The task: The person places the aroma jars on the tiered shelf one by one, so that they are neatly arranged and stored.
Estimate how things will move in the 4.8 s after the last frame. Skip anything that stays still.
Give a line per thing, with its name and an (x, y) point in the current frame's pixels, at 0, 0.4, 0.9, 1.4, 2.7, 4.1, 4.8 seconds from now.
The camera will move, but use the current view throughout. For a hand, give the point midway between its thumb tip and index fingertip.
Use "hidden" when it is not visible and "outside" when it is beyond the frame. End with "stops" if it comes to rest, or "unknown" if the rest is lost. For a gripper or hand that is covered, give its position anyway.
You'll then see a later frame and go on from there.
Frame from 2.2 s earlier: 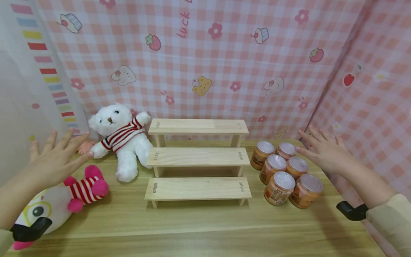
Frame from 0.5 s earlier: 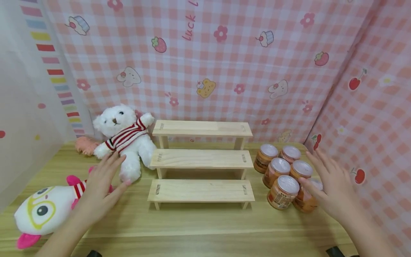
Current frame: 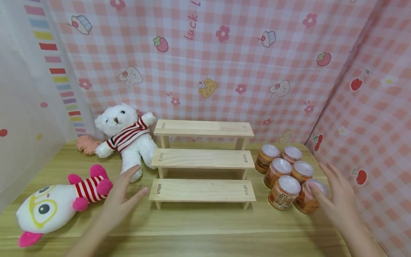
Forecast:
orange aroma jar with clear lid: (310, 197) (310, 197) (310, 197) (312, 196) (321, 190) (292, 163) (239, 148)
left hand: (147, 174) (154, 180) (159, 186) stops
right hand: (309, 171) (314, 178) (311, 185) (310, 185) (322, 179) (289, 151) (237, 137)

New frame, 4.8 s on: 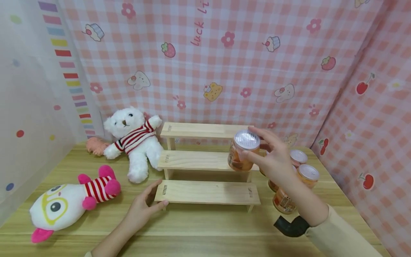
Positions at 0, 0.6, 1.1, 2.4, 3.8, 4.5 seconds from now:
orange aroma jar with clear lid: (243, 150) (208, 137) (195, 124) (193, 117) stops
right hand: (242, 139) (206, 125) (194, 113) (194, 104) (246, 156) (281, 175)

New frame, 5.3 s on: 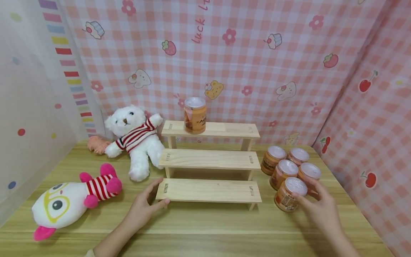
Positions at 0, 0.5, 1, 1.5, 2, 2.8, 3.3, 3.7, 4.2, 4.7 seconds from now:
orange aroma jar with clear lid: (290, 195) (291, 195) (291, 196) (291, 195) (287, 181) (270, 153) (252, 132) (240, 121) (232, 115) (228, 116)
right hand: (292, 181) (291, 183) (290, 184) (290, 183) (287, 172) (268, 140) (251, 121) (239, 111) (231, 105) (226, 106)

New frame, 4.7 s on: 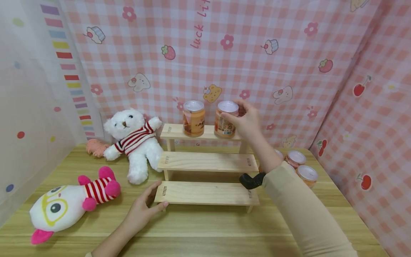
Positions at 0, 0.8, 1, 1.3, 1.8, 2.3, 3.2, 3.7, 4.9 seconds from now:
right hand: (224, 109) (226, 108) (230, 112) (239, 124) (258, 141) (283, 154) (304, 167) (302, 171) (307, 172)

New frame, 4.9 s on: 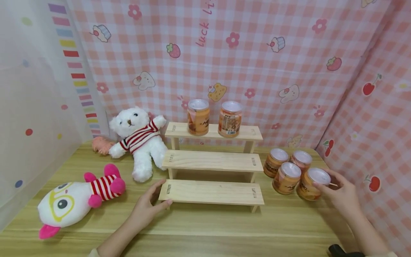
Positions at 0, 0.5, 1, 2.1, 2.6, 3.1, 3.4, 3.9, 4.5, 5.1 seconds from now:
orange aroma jar with clear lid: (313, 183) (320, 179) (316, 170) (253, 156) (222, 152) (204, 147) (200, 146) stops
right hand: (313, 173) (318, 167) (313, 159) (253, 144) (222, 142) (204, 136) (200, 136) (198, 137) (197, 136) (210, 143)

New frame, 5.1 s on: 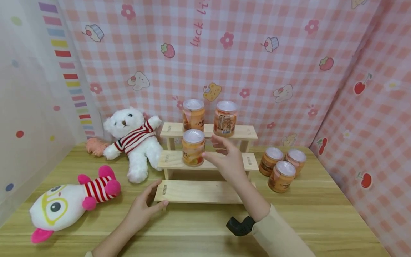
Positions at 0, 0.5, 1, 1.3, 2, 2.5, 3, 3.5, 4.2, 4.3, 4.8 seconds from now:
right hand: (205, 143) (229, 157) (256, 162) (269, 162) (284, 166) (280, 166) (280, 166) (283, 167) (288, 165) (288, 164) (282, 158)

